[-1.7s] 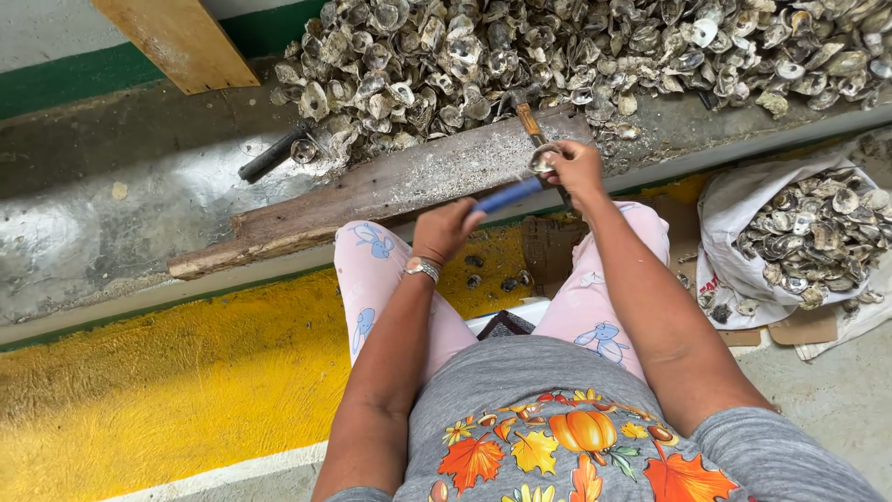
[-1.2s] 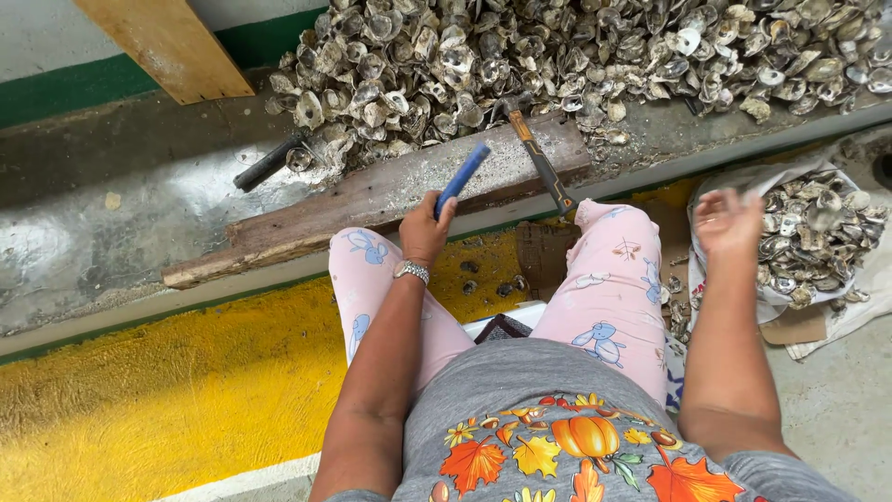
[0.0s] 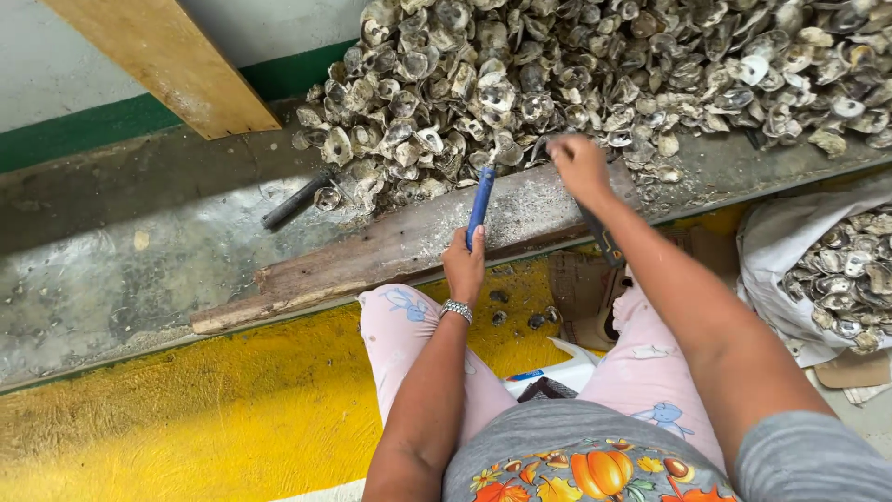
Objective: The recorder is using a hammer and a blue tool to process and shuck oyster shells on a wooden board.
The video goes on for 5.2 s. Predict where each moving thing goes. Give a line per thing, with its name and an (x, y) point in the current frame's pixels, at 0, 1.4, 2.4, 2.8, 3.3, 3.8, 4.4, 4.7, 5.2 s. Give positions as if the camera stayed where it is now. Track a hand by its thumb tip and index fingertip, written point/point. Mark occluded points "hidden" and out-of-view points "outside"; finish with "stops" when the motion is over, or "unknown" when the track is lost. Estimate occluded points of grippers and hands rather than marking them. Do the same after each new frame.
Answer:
blue-handled tool: (479, 206) (468, 206) (498, 221) (502, 221) (500, 224) (496, 230) (496, 231) (492, 223) (518, 262)
orange and black hammer: (585, 212) (585, 212) (586, 199) (582, 241) (581, 255) (596, 267) (562, 268) (591, 195) (589, 195)
small gray oyster shell: hidden (543, 111) (513, 226) (513, 226) (513, 226) (513, 226) (513, 226) (513, 226) (552, 253)
left hand: (479, 226)/(473, 233) (472, 227)/(468, 235) (492, 240)/(482, 240) (495, 244)/(481, 245) (494, 251)/(479, 249) (493, 252)/(477, 253) (493, 251)/(477, 251) (495, 250)/(481, 257) (506, 282)/(493, 262)
right hand: (555, 153)/(549, 151) (557, 114)/(556, 113) (573, 224)/(579, 226) (575, 272)/(576, 267) (568, 278)/(576, 282) (569, 291)/(574, 288) (565, 285)/(572, 287) (582, 223)/(596, 222) (537, 230)/(533, 223)

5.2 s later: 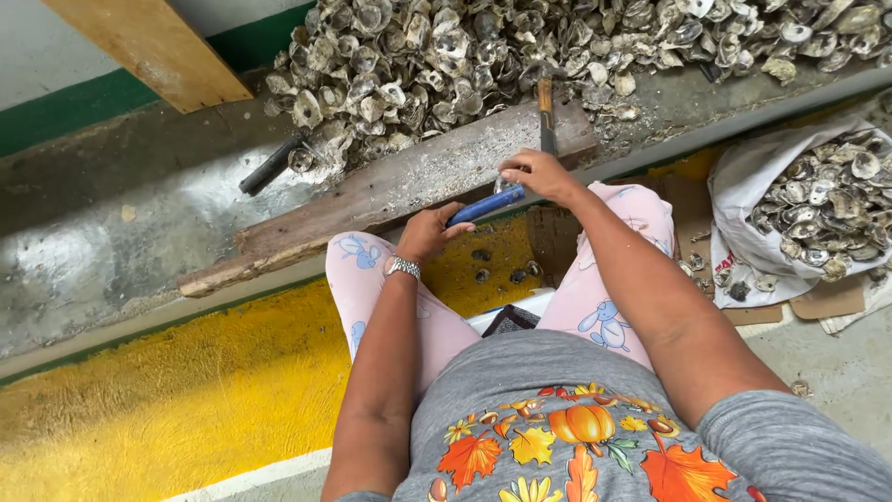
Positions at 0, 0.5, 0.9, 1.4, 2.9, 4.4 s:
blue-handled tool: (485, 206) (473, 184) (477, 173) (464, 165) (375, 199) (500, 183)
small gray oyster shell: (506, 183) (508, 164) (511, 147) (507, 134) hidden (496, 201)
left hand: (473, 226)/(463, 210) (465, 210)/(452, 200) (479, 197)/(467, 197) (465, 193)/(454, 182) (401, 215)/(385, 216) (467, 201)/(473, 180)
right hand: (503, 175)/(500, 170) (508, 162)/(506, 148) (516, 144)/(518, 141) (515, 134)/(515, 129) (502, 196)/(501, 202) (501, 207)/(494, 211)

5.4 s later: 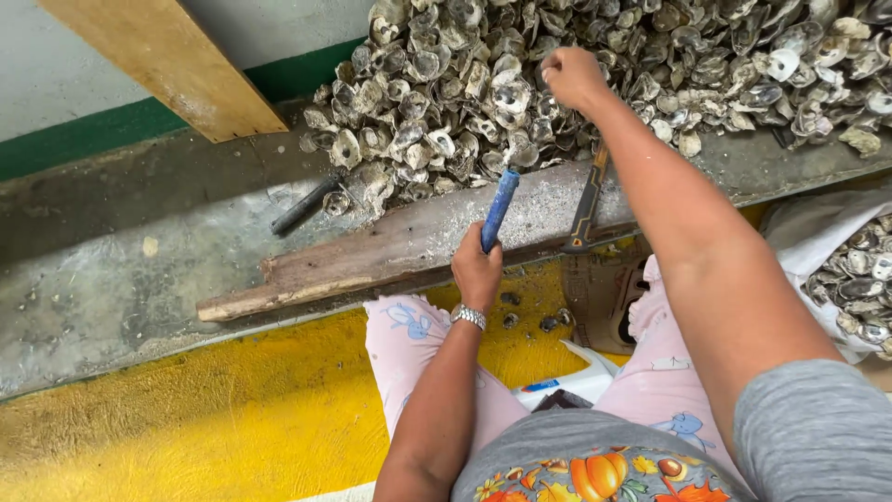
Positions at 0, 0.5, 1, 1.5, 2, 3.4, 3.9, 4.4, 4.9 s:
blue-handled tool: (498, 209) (496, 206) (488, 200) (473, 210) (490, 218) (504, 229) (506, 229) (502, 228) (525, 233)
orange and black hammer: (592, 185) (592, 185) (592, 185) (592, 185) (584, 185) (593, 267) (589, 273) (621, 191) (609, 207)
white oyster shell: hidden hidden (554, 38) (510, 204) (507, 211) (507, 211) (507, 211) (507, 211) (546, 222)
left hand: (495, 242)/(487, 229) (491, 234)/(484, 223) (487, 232)/(482, 227) (481, 232)/(468, 225) (486, 243)/(484, 243) (498, 253)/(490, 248) (501, 258)/(491, 260) (499, 249)/(493, 252) (513, 255)/(516, 259)
right hand: (545, 75)/(543, 69) (535, 51)/(526, 12) (575, 45)/(573, 22) (517, 214)/(527, 199) (568, 219)/(585, 212) (588, 298)/(598, 274) (581, 299)/(590, 288) (605, 223)/(623, 202) (544, 237)/(547, 197)

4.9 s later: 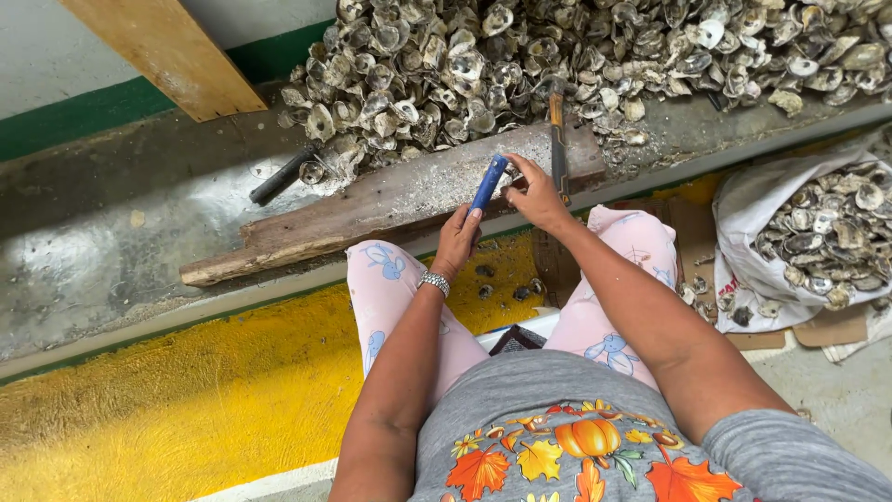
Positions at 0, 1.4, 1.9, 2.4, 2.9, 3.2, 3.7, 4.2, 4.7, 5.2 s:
blue-handled tool: (486, 187) (419, 175) (422, 173) (424, 169) (423, 164) (421, 164) (433, 170) (464, 173) (462, 171) (459, 167)
orange and black hammer: (557, 139) (557, 139) (557, 139) (557, 139) (557, 139) (557, 139) (557, 139) (546, 137) (567, 107) (542, 152)
broad pale oyster shell: (498, 20) (498, 20) (498, 20) (493, 7) (530, 79) (514, 164) (496, 165) (477, 162) stops
left hand: (476, 208)/(480, 214) (422, 192)/(424, 204) (426, 191)/(427, 203) (426, 185)/(429, 195) (428, 183)/(427, 190) (429, 182)/(423, 184) (434, 189)/(426, 188) (456, 190)/(454, 192) stops
right hand: (505, 190)/(505, 150) (662, 184)/(657, 178) (515, 78)/(506, 82) (503, 6)/(503, 14) (550, 102)/(548, 111) (519, 174)/(519, 168) (502, 184)/(494, 166) (542, 178)/(564, 169) (556, 157)/(563, 142) (547, 198)/(554, 205)

